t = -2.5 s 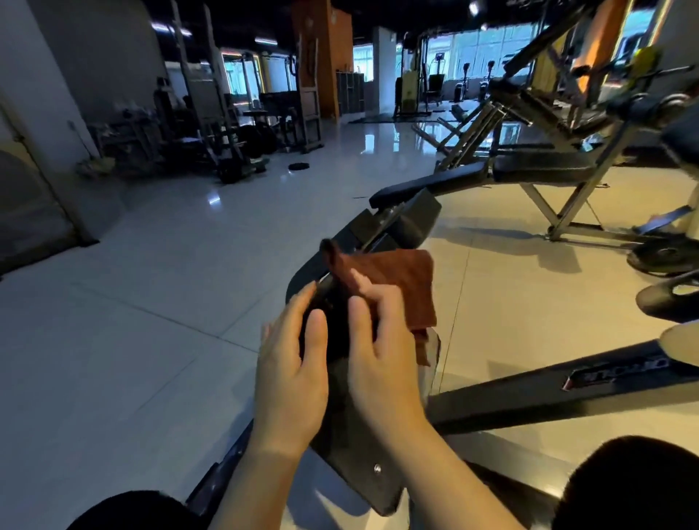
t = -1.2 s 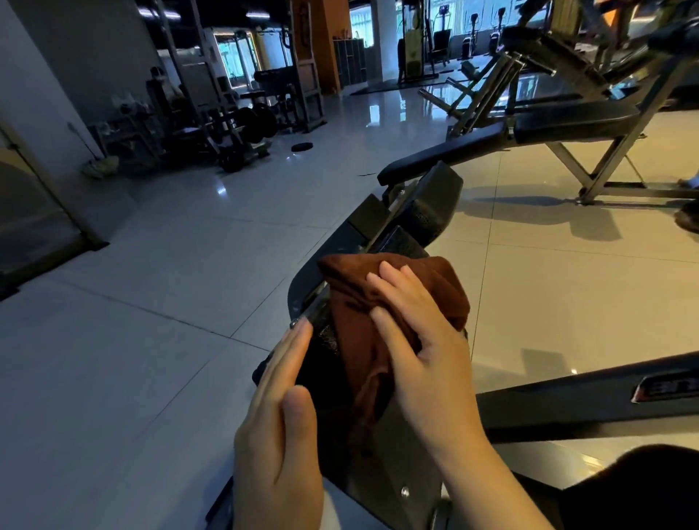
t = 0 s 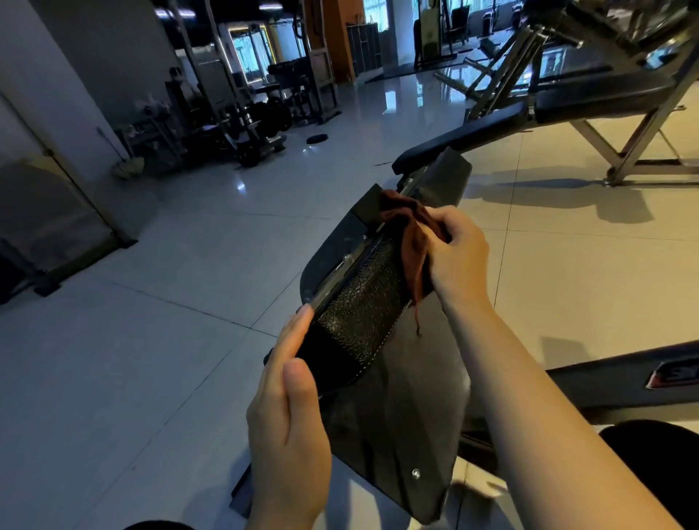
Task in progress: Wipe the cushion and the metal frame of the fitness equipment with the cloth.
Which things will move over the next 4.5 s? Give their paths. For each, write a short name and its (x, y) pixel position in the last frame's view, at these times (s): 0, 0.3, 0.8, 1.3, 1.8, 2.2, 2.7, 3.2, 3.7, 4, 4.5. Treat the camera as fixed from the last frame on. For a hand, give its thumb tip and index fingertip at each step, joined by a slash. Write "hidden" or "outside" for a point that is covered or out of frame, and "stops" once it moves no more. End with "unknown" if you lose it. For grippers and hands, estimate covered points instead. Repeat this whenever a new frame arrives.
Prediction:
dark reddish-brown cloth: (413, 235) (402, 263) (328, 316) (392, 250) (318, 346) (294, 354) (334, 327) (336, 407) outside (443, 464) (408, 408)
left hand: (290, 355)/(306, 302) (284, 353)/(313, 307) (202, 399)/(238, 350) (232, 399)/(257, 361) (211, 383)/(251, 346) (195, 392)/(239, 349) (227, 407)/(245, 360) (340, 467)/(329, 417) (436, 451)/(439, 432) (424, 447)/(436, 433) (394, 420)/(404, 393)
right hand: (415, 218)/(410, 215) (406, 268)/(399, 255) (320, 358)/(314, 305) (402, 226)/(393, 200) (314, 412)/(296, 381) (312, 400)/(310, 391) (332, 404)/(297, 376) (387, 445)/(349, 408) (486, 438)/(469, 422) (484, 404)/(465, 396) (452, 345)/(445, 319)

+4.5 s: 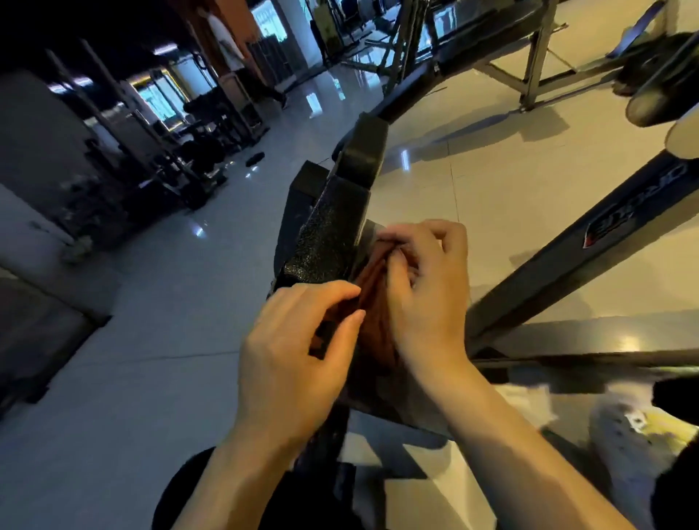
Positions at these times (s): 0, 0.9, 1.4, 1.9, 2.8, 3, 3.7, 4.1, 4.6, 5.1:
dark reddish-brown cloth: (375, 306) (355, 267) (356, 250) (377, 227) (354, 309) (388, 305) (377, 272) (355, 264) (387, 254) (381, 308)
left hand: (361, 311)/(361, 287) (337, 250)/(340, 235) (339, 256)/(337, 239) (341, 253)/(340, 238) (328, 253)/(340, 238) (332, 253)/(340, 238) (332, 246)/(340, 239) (326, 242)/(339, 236) (317, 248)/(331, 240) (318, 241)/(332, 237)
right hand: (398, 251)/(385, 232) (355, 255)/(342, 235) (340, 254)/(345, 235) (352, 225)/(373, 193) (330, 314)/(335, 277) (357, 269)/(378, 235) (398, 247)/(372, 218) (359, 257)/(341, 245) (383, 190)/(363, 186) (340, 277)/(359, 245)

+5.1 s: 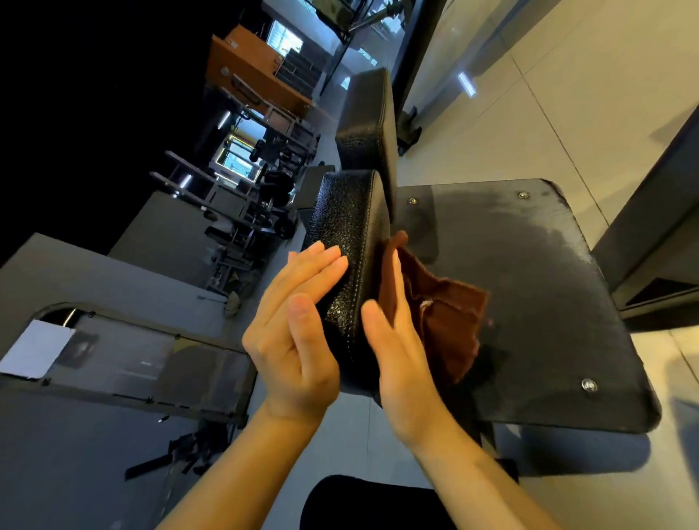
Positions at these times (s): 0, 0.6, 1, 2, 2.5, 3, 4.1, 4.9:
dark reddish-brown cloth: (437, 317) (410, 216) (421, 317) (462, 301) (453, 360) (394, 296) (369, 212) (404, 197)
left hand: (293, 286)/(332, 258) (299, 280)/(331, 254) (300, 279)/(330, 259) (416, 300)/(400, 232) (410, 327)/(393, 327) (378, 337)/(360, 309) (300, 289)/(324, 254) (299, 298)/(314, 255)
right hand: (360, 303)/(385, 244) (389, 211)/(387, 188) (372, 317)/(385, 264) (461, 247)/(404, 249) (453, 328)/(449, 299) (343, 333)/(345, 288) (360, 214)/(370, 167) (382, 198)/(383, 186)

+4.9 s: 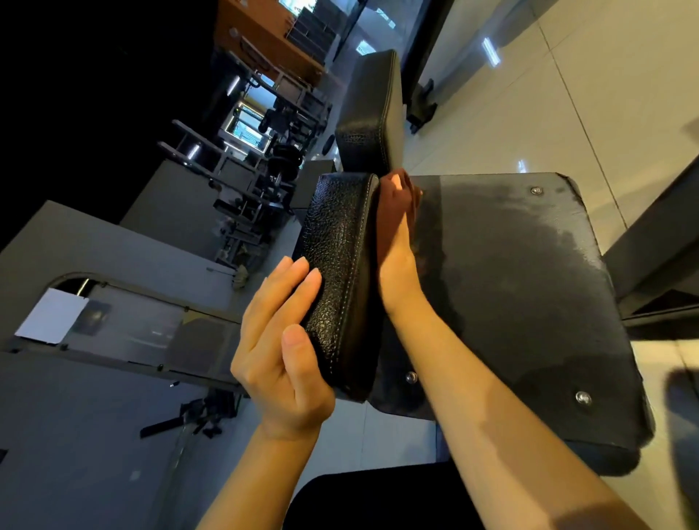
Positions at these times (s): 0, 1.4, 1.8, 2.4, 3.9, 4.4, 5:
dark reddish-brown cloth: (404, 199) (387, 210) (396, 331) (315, 294) (307, 373) (265, 460) (269, 460)
left hand: (283, 318)/(302, 271) (289, 311)/(307, 272) (289, 314)/(307, 269) (222, 378)/(233, 321) (254, 409)/(259, 380) (240, 462)/(246, 425) (250, 412)/(241, 419)
right hand: (380, 202)/(384, 185) (373, 203)/(387, 169) (376, 328)/(360, 313) (293, 311)/(304, 248) (262, 358)/(290, 302) (277, 444)/(267, 415) (256, 452)/(267, 444)

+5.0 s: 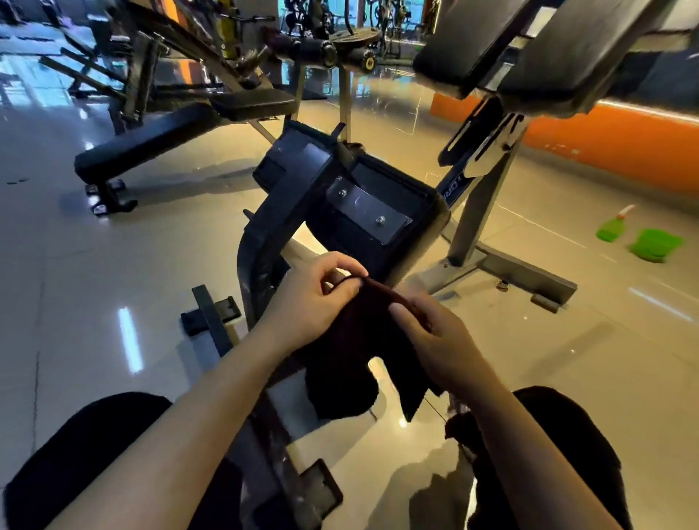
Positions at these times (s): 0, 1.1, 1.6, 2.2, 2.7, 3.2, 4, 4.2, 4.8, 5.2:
dark reddish-brown cloth: (360, 344) (181, 404) (255, 312) (254, 296) (223, 295) (222, 268) (279, 247) (307, 248) (375, 226) (370, 198)
left hand: (359, 278)/(371, 273) (190, 344)/(201, 307) (237, 270)/(231, 267) (233, 260)/(229, 240) (215, 237)/(209, 236) (235, 247)/(231, 249) (279, 229)/(297, 217) (313, 196)/(317, 177) (299, 188)/(309, 159) (298, 188)/(311, 165)
right hand: (389, 302)/(381, 304) (249, 369)/(253, 364) (293, 312)/(312, 316) (324, 286)/(328, 269) (292, 298)/(297, 306) (266, 246)/(254, 226) (317, 230)/(306, 218) (361, 227)/(350, 214) (367, 221)/(404, 205) (358, 188)/(389, 173)

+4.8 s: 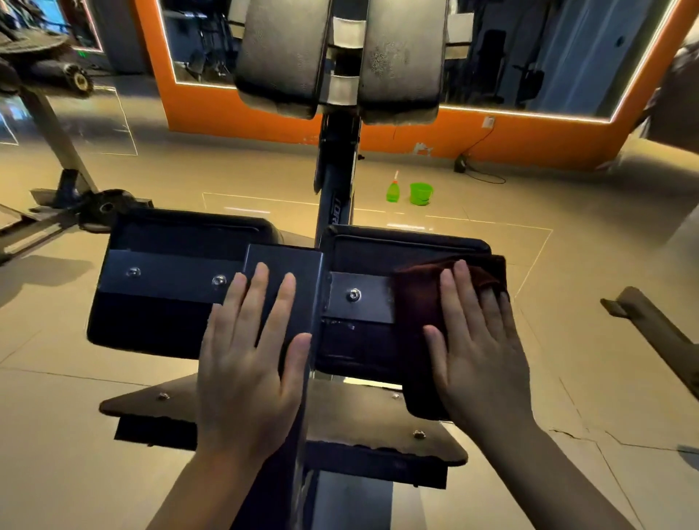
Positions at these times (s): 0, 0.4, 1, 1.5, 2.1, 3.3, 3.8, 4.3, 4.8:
dark reddish-brown cloth: (437, 317) (390, 283) (399, 262) (383, 265) (430, 283) (462, 356) (445, 358) (439, 360) (381, 353)
right hand: (433, 318)/(448, 273) (377, 280)/(386, 240) (386, 260)/(375, 221) (328, 243)/(302, 211) (410, 247)/(399, 213) (477, 352)/(491, 314) (425, 361)/(418, 329) (458, 387)/(435, 348) (381, 374)/(345, 343)

